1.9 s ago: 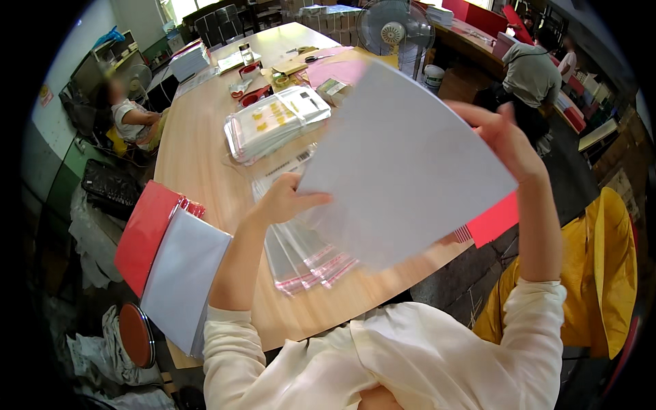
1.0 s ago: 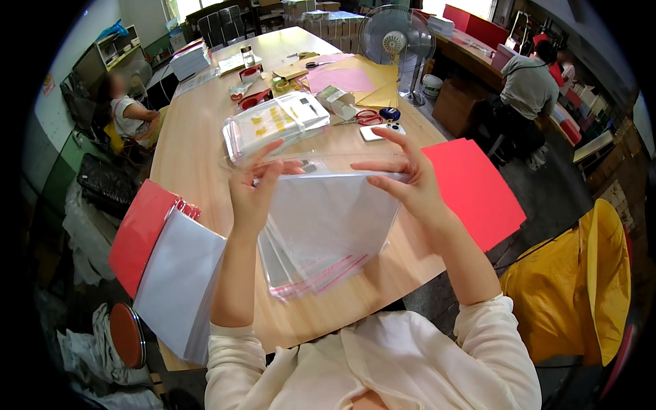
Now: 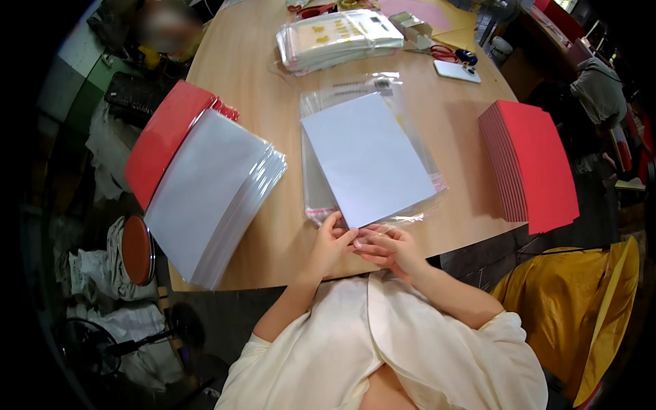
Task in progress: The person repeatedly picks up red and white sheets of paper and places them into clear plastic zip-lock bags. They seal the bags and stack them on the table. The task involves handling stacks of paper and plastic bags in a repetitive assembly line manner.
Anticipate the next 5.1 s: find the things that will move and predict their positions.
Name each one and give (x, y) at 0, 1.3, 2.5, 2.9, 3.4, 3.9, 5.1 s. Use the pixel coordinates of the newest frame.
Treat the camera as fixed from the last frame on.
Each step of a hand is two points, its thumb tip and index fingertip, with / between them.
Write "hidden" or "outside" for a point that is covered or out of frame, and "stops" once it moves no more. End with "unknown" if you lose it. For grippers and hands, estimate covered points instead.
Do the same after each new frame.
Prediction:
white paper sheets in clear plastic bag: (367, 159) (361, 168) (359, 169) (357, 168) (359, 162) (361, 161) (220, 188)
left hand: (353, 229)/(349, 214) (323, 236)/(319, 233) (318, 232)/(314, 233) (320, 225)/(314, 212) (368, 245)/(367, 209) (361, 241)/(363, 220) (161, 240)/(152, 238)
right hand: (374, 237)/(367, 235) (441, 243)/(439, 240) (423, 215)/(426, 212) (419, 212)/(427, 196) (408, 179)/(413, 159) (398, 158)/(393, 148) (302, 141)/(300, 120)

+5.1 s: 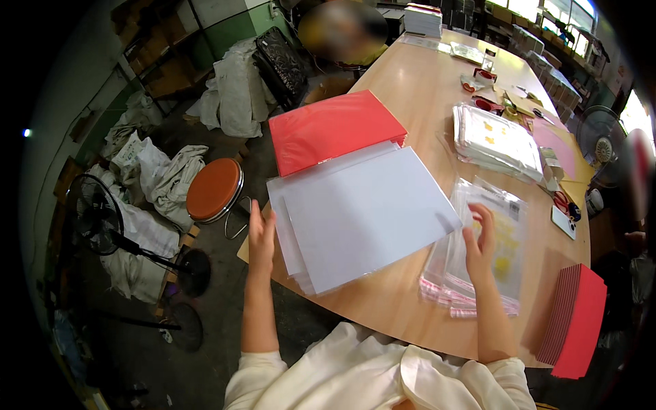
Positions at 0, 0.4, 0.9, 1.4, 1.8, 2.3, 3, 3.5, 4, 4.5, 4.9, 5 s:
white paper sheets in clear plastic bag: (367, 215) (355, 213) (352, 203) (360, 206) stops
red paper sheets: (582, 322) (582, 322) (582, 322) (582, 322) (582, 322) (587, 318) (591, 324) (590, 324) (598, 318) (535, 290) (498, 295) (500, 296)
left hand: (273, 214)/(256, 202) (292, 185)/(272, 170) (270, 178)/(264, 177) (426, 296)/(428, 286) (529, 347)/(540, 337) (553, 340)/(570, 311) (557, 344)/(574, 316) (583, 335)/(585, 330) (585, 323)/(588, 289) (517, 265)/(520, 235) (465, 278)/(466, 254) (465, 280)/(465, 257)
right hand: (460, 228)/(467, 210) (430, 202)/(436, 189) (417, 201)/(425, 191) (560, 323)/(572, 316) (566, 336)/(581, 329) (571, 338)/(581, 330) (582, 336)/(586, 329) (561, 373)/(586, 351) (593, 364)/(599, 358) (551, 342)/(561, 336) (518, 329)/(533, 316) (517, 328)/(533, 314)

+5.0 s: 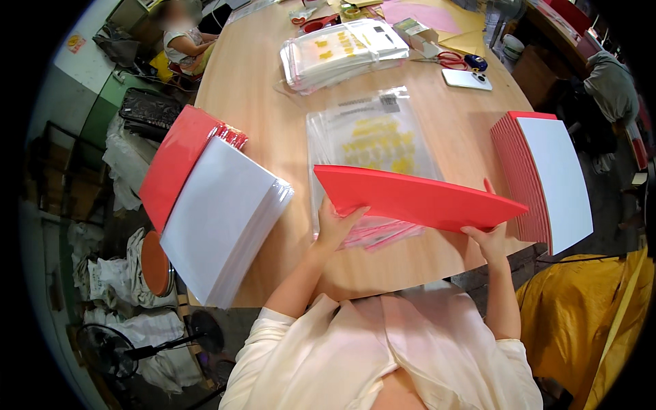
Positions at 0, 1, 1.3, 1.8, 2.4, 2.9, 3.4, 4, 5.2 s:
red paper sheets: (418, 200) (414, 210) (416, 214) (454, 251) (442, 267) (444, 251) (442, 253) (448, 256) (444, 248)
clear plastic bag with yellow print: (374, 149) (374, 149) (374, 149) (374, 149) (389, 166) (387, 170) (378, 172) (382, 172) (379, 177)
left hand: (365, 207)/(350, 185) (366, 211)/(347, 187) (365, 208)/(356, 186) (364, 212)/(365, 196) (358, 203)/(359, 197) (360, 222)/(356, 208) (352, 224)/(338, 215) (360, 231)/(347, 217) (373, 243)/(361, 229)
right hand: (461, 224)/(472, 198) (459, 232)/(458, 220) (471, 245)/(468, 231) (488, 286)/(489, 273) (484, 297)/(481, 282) (477, 285)/(475, 275) (477, 288)/(477, 276) (482, 295)/(485, 282) (476, 286)/(480, 274)

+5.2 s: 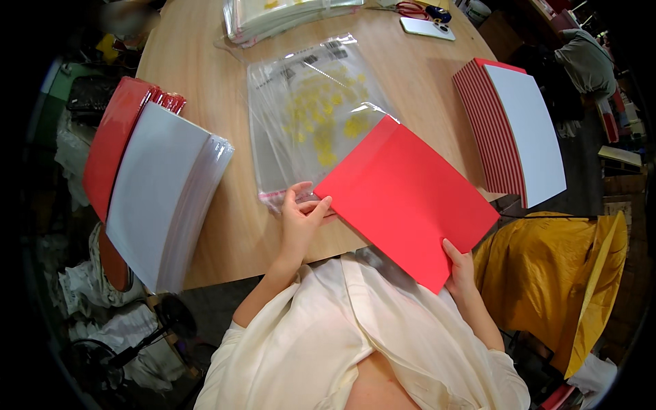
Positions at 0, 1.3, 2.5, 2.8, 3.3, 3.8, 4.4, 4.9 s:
red paper sheets: (408, 200) (420, 192) (499, 154) (495, 15) outside (356, 93) (340, 74) (325, 128)
clear plastic bag with yellow print: (328, 118) (347, 126) (330, 155) (329, 149) (358, 120) (349, 148) (340, 79) (324, 128)
left hand: (328, 198)/(313, 184) (307, 174)/(304, 149) (353, 96)/(363, 43) (335, 74)/(333, 50) (283, 39)/(278, 26) (267, 28)/(277, 3) (270, 15)/outside (213, 46)/(174, 30)
right hand: (446, 241)/(448, 228) (459, 234)/(461, 219) (559, 173)/(563, 150) unknown

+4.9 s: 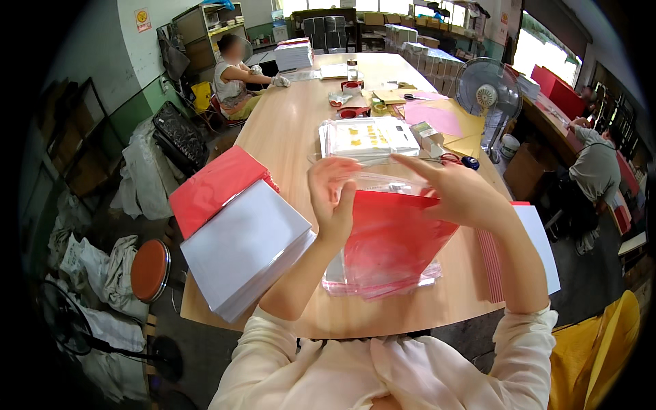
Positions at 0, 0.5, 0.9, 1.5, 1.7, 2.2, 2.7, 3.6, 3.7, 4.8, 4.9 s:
red paper sheets: (395, 238) (398, 185) (380, 251) (383, 250) (382, 250) (384, 248) (385, 247) (383, 252) (381, 252) (379, 246) (379, 246)
clear plastic bag with yellow print: (395, 238) (398, 185) (380, 251) (383, 250) (382, 250) (384, 248) (385, 247) (383, 252) (381, 252) (379, 246) (379, 246)
left hand: (354, 180)/(335, 160) (366, 283)/(367, 277) (354, 305)/(345, 285) (349, 306)/(337, 285) (348, 308)/(337, 287) (343, 311)/(343, 292) (343, 303)/(341, 299) (340, 300)/(338, 297) (340, 300)/(338, 297) (368, 304)/(373, 278) (375, 311)/(381, 282)
right hand: (430, 210)/(402, 163) (447, 187)/(446, 179) (387, 287)/(389, 284) (365, 302)/(364, 294) (356, 310)/(356, 302) (351, 308)/(354, 304) (360, 304)/(363, 300) (440, 314)/(444, 308) (434, 306)/(438, 300) (411, 294)/(415, 278) (405, 298)/(408, 280)

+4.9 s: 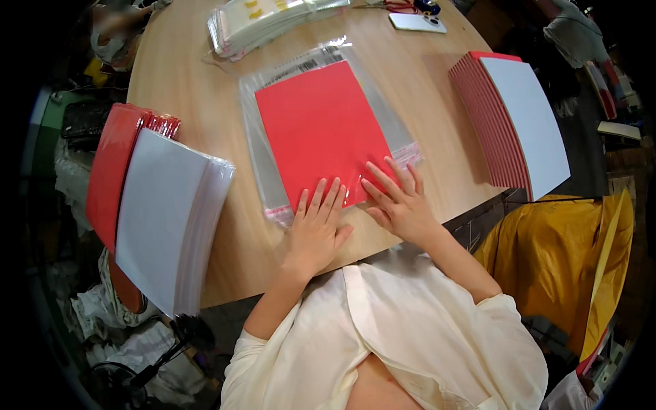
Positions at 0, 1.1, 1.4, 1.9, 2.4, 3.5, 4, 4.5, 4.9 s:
red paper sheets: (324, 135) (319, 80) (176, 130) (122, 160) (113, 163) stops
clear plastic bag with yellow print: (324, 135) (319, 80) (176, 130) (122, 160) (113, 163) stops
left hand: (345, 226)/(341, 188) (289, 206)/(282, 179) (133, 228)/(127, 213) (101, 209)/(95, 212) (130, 233)/(111, 219) (411, 221)/(420, 209) (409, 221)/(415, 212) stops
right hand: (379, 202)/(376, 177) (358, 138)/(360, 101) (339, 181)/(332, 127) (348, 183)/(336, 171) (514, 141)/(516, 128) (531, 192)/(541, 172) (533, 171)/(535, 166) (537, 169)/(536, 168) (538, 169)/(537, 164)

